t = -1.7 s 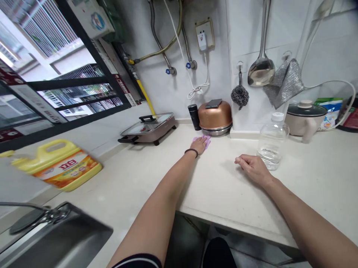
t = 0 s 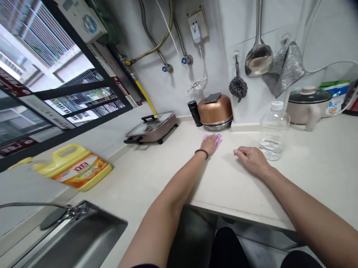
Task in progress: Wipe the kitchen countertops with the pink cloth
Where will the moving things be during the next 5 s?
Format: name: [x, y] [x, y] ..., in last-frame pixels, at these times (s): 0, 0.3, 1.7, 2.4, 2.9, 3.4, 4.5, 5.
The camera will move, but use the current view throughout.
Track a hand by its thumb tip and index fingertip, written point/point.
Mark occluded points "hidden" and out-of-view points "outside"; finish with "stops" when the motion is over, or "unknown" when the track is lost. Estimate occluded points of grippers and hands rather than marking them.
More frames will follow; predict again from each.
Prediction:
pink cloth: [214, 141] [240, 146] [258, 158] [206, 167] [237, 154] [243, 162] [236, 152] [236, 152]
left hand: [218, 140]/[220, 136] [247, 149]/[248, 141] [264, 163]/[270, 157] [208, 169]/[214, 161] [243, 157]/[245, 145] [247, 167]/[248, 147] [241, 154]/[243, 145] [240, 153]/[241, 144]
right hand: [235, 151]/[240, 160] [243, 144]/[245, 154] [280, 125]/[266, 131] [265, 130]/[256, 137] [246, 137]/[248, 157] [243, 145]/[249, 158] unknown

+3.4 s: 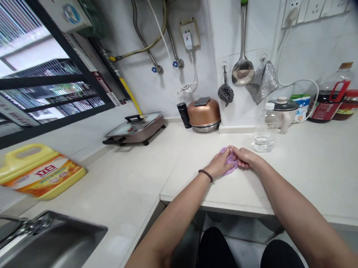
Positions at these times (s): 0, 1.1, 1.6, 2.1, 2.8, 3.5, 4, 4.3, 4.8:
pink cloth: [229, 161] [223, 152] stops
clear plastic bottle with white cap: [266, 129] [266, 129] [266, 129] [266, 129] [265, 129] [274, 146] [290, 149] [297, 148] outside
left hand: [233, 166]/[234, 148] [228, 154]/[229, 146] [227, 153]/[228, 145] [226, 153]/[228, 146] [226, 153]/[227, 145] [226, 154]/[228, 146] [226, 153]/[228, 146] [226, 153]/[227, 145] [225, 152]/[226, 144]

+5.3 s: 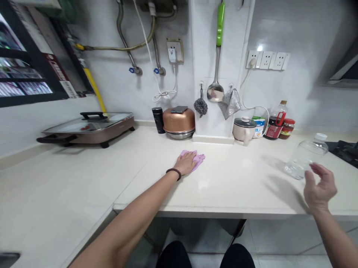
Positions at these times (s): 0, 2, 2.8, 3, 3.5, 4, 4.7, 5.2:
pink cloth: [194, 159] [258, 146] [218, 167] [201, 164] [263, 181] [240, 157] [204, 152] [244, 155]
left hand: [196, 159]/[198, 153] [266, 153]/[266, 146] [221, 170]/[224, 162] [203, 165]/[206, 159] [266, 185]/[271, 177] [244, 159]/[244, 152] [208, 152]/[206, 146] [248, 156]/[248, 150]
right hand: [306, 168]/[312, 162] [266, 145]/[262, 152] [277, 147]/[269, 152] [274, 147]/[265, 152] [276, 146]/[267, 151] [275, 147]/[267, 152] [270, 146]/[264, 152] [264, 148]/[261, 153]

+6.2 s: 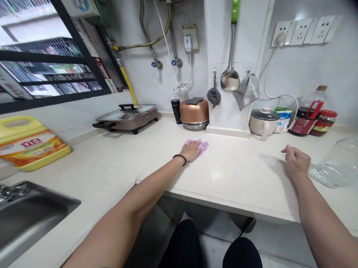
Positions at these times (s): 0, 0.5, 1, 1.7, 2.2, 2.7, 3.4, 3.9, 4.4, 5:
pink cloth: [197, 147] [275, 180] [237, 172] [221, 171] [278, 177] [339, 200] [220, 183] [262, 196] [259, 170] [257, 151]
left hand: [201, 148]/[202, 142] [282, 188]/[280, 173] [242, 179]/[249, 167] [195, 138]/[191, 128] [195, 138]/[192, 131] [201, 138]/[200, 131] [202, 138]/[201, 132] [200, 138]/[199, 132] [209, 139]/[209, 134] [212, 140]/[212, 134]
right hand: [287, 146]/[282, 152] [288, 147]/[283, 152] [292, 146]/[287, 152] [221, 158]/[227, 150] [262, 176]/[262, 168] [313, 192]/[314, 183] [204, 192]/[205, 177] [247, 202]/[244, 186] unknown

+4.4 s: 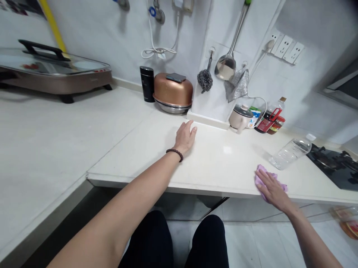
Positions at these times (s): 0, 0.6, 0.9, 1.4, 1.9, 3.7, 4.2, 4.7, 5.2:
pink cloth: [237, 159] [233, 143] [228, 144] [214, 174] [208, 137] [238, 141] [234, 149] [259, 144] [255, 149]
left hand: [195, 127]/[193, 122] [199, 129]/[198, 123] [195, 127]/[194, 121] [195, 126]/[194, 120] [185, 117]/[188, 113] [203, 135]/[204, 132] [199, 134]/[201, 132] [202, 136]/[205, 135] [198, 132]/[200, 132]

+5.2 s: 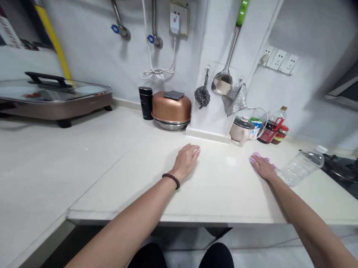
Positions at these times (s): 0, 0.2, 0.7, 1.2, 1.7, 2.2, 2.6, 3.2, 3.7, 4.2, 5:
pink cloth: [262, 163] [260, 179] [310, 205] [258, 191] [209, 186] [209, 189] [215, 187] [203, 176] [185, 163] [145, 156] [173, 143]
left hand: [198, 150]/[201, 150] [195, 148]/[198, 148] [191, 146]/[194, 149] [193, 145]/[197, 146] [196, 149]/[197, 148] [215, 177]/[212, 164] [226, 191]/[227, 181] [206, 165]/[205, 155] [183, 169]/[195, 164] [149, 161]/[156, 154] [174, 146]/[181, 143]
right hand: [252, 161]/[251, 157] [250, 181]/[247, 172] [300, 204]/[291, 197] [247, 194]/[245, 181] [235, 177]/[235, 161] [264, 180]/[260, 171] [261, 180]/[255, 175] [258, 180]/[253, 176] [257, 180]/[253, 178] [253, 181]/[249, 180] [253, 181]/[251, 180]

